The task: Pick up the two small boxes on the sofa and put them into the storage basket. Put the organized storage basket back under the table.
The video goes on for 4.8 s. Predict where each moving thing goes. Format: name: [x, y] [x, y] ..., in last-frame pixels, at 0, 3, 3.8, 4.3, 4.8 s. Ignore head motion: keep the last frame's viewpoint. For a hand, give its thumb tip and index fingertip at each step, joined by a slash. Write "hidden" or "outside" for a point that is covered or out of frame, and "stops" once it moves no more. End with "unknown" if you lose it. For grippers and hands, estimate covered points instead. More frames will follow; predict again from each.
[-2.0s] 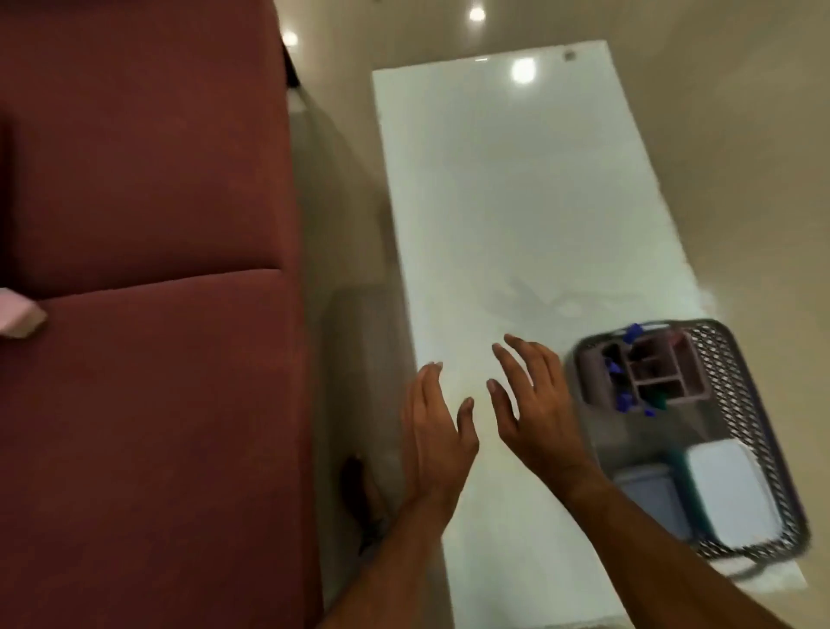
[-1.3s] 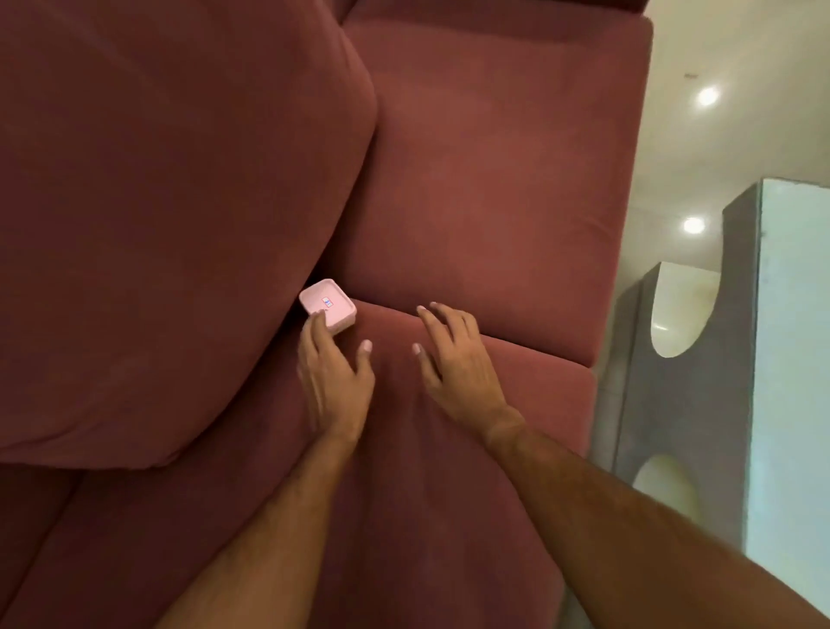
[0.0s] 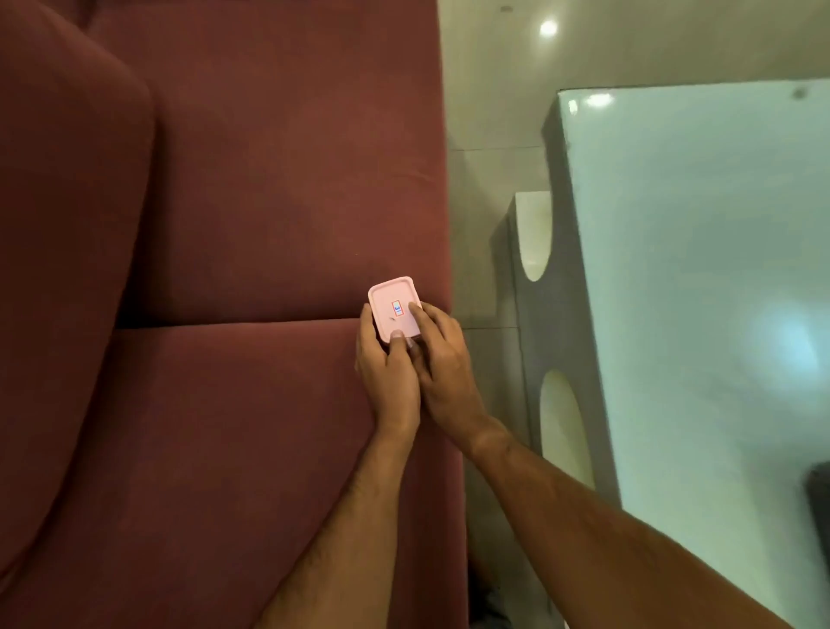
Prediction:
small pink box: [396, 309] outside outside outside outside
gray perforated storage basket: [821, 512] [821, 512] [821, 512] [821, 512] [826, 546]
left hand: [397, 336]/[374, 302] outside outside outside outside
right hand: [411, 340]/[415, 307] outside outside outside outside

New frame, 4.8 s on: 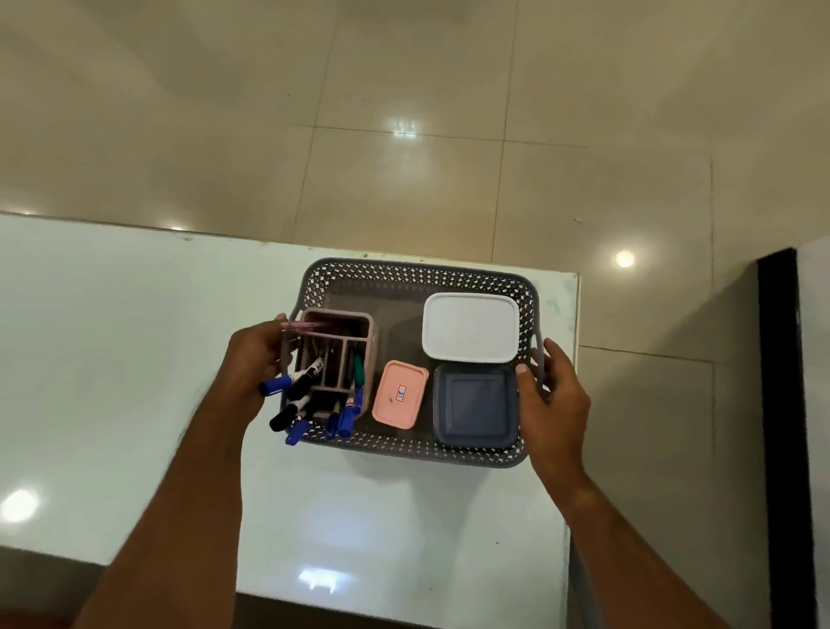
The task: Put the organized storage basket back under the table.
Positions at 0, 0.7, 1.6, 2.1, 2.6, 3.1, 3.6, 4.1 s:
small pink box: [399, 394] [417, 392] [777, 256] outside outside outside outside outside
gray perforated storage basket: [412, 361] [426, 358] [694, 211] outside outside outside outside [279, 28]
left hand: [288, 322]/[301, 326] [306, 351]/[332, 351] [511, 296]/[551, 279] [557, 147]/[596, 113] [395, 94]/[424, 25] [233, 157]/[250, 112] [272, 198]/[234, 147] [515, 153]/[453, 138]
right hand: [524, 366]/[544, 339] [547, 366]/[548, 343] outside outside outside outside outside outside

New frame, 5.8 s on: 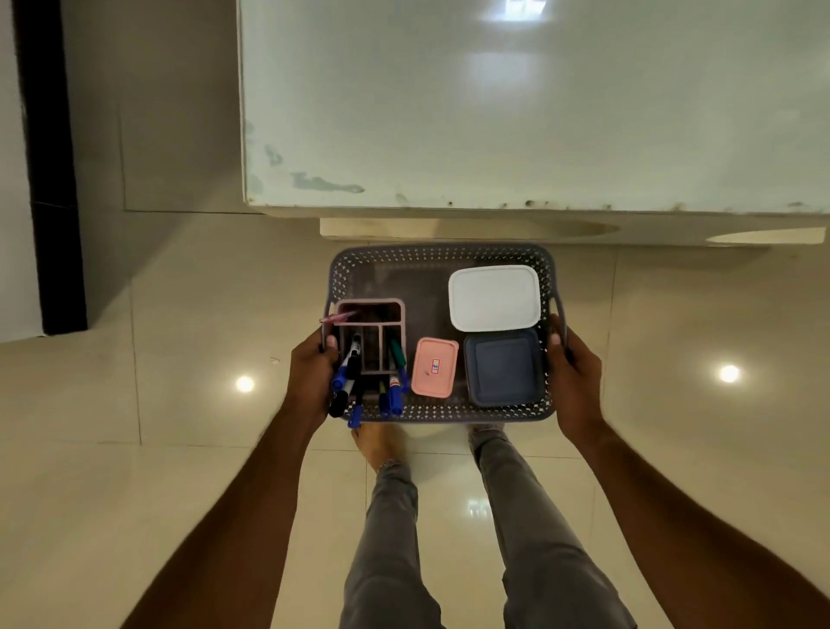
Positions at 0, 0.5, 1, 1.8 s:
gray perforated storage basket: [442, 332] [433, 284] [428, 260] hidden

